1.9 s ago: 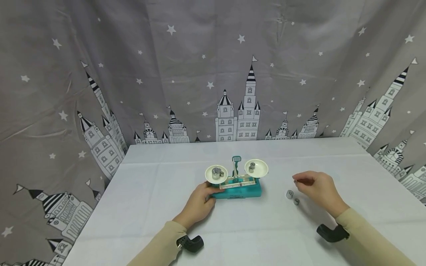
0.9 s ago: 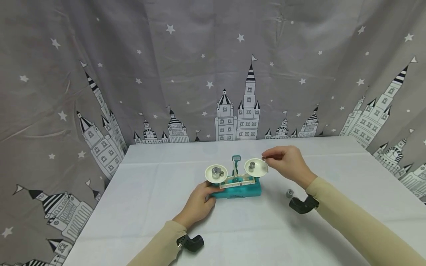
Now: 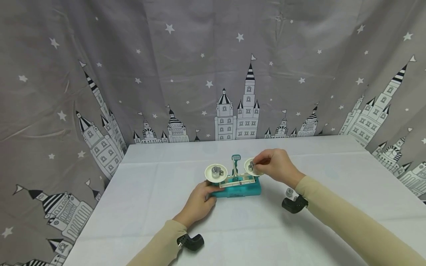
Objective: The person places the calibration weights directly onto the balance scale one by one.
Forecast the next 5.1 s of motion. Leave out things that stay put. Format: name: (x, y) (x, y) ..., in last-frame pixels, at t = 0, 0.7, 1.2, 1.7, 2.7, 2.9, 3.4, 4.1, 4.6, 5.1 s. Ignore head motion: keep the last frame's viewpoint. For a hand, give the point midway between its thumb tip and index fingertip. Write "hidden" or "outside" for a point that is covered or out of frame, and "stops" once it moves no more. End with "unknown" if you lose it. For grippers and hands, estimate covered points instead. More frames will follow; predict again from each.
right hand: (246, 166) (246, 167) (245, 167) (251, 162) (296, 171) (296, 174) (288, 183) (277, 190) stops

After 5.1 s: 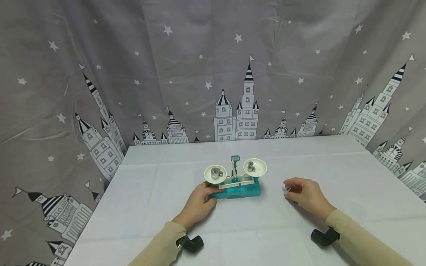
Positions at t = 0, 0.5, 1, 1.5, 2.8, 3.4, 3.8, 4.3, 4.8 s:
large metal calibration weight: (287, 191) (292, 185) (288, 182) (285, 181) (274, 160) (263, 158) (260, 159) (258, 158) (256, 160)
right hand: (277, 189) (279, 183) (278, 179) (275, 182) (265, 162) (254, 159) (251, 159) stops

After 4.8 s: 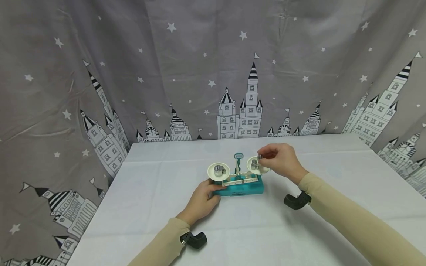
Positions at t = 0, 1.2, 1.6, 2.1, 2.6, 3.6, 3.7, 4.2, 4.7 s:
small metal calibration weight: (299, 198) (299, 198) (299, 198) (299, 198) (299, 198) (297, 196) (297, 195) (294, 195) (294, 188)
right hand: (251, 158) (250, 163) (251, 162) (279, 163) (294, 178) (290, 196) (288, 196) (285, 194) (286, 188)

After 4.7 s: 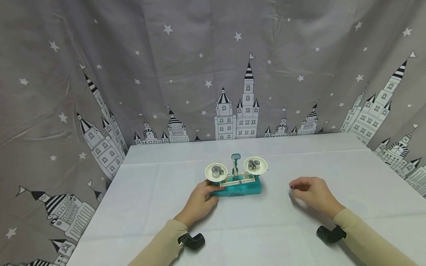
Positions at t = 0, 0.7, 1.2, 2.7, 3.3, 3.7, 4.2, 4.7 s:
small metal calibration weight: (292, 188) (294, 181) (293, 179) (277, 167) (264, 162) (261, 161) (260, 157) (257, 160)
right hand: (284, 188) (286, 182) (284, 180) (269, 165) (256, 161) (252, 162) (252, 157) (249, 156)

